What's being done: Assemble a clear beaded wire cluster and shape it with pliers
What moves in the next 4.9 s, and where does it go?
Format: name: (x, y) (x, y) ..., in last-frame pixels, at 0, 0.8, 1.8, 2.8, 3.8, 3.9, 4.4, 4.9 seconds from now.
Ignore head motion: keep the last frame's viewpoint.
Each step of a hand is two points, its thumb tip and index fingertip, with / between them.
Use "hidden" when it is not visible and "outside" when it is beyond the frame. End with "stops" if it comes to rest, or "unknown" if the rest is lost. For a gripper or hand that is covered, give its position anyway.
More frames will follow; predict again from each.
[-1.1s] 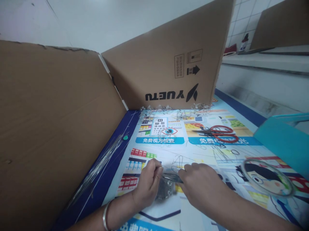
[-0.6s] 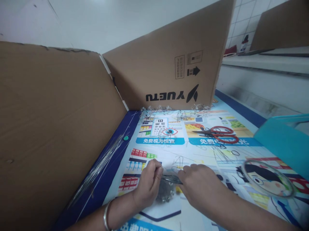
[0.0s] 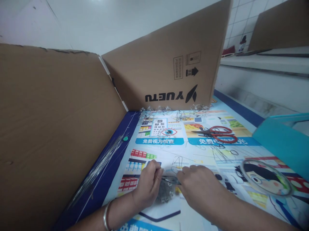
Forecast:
yellow-handled pliers: (174, 180) (174, 179) (195, 197) (175, 181) (175, 181) (175, 181) (173, 182) (173, 183)
right hand: (187, 183)/(183, 184) (182, 181)/(182, 181) (192, 198)/(185, 184) (180, 184)/(181, 175) (179, 184)/(182, 178) (179, 184)/(182, 178) (179, 182)/(181, 177) (178, 183)/(182, 180)

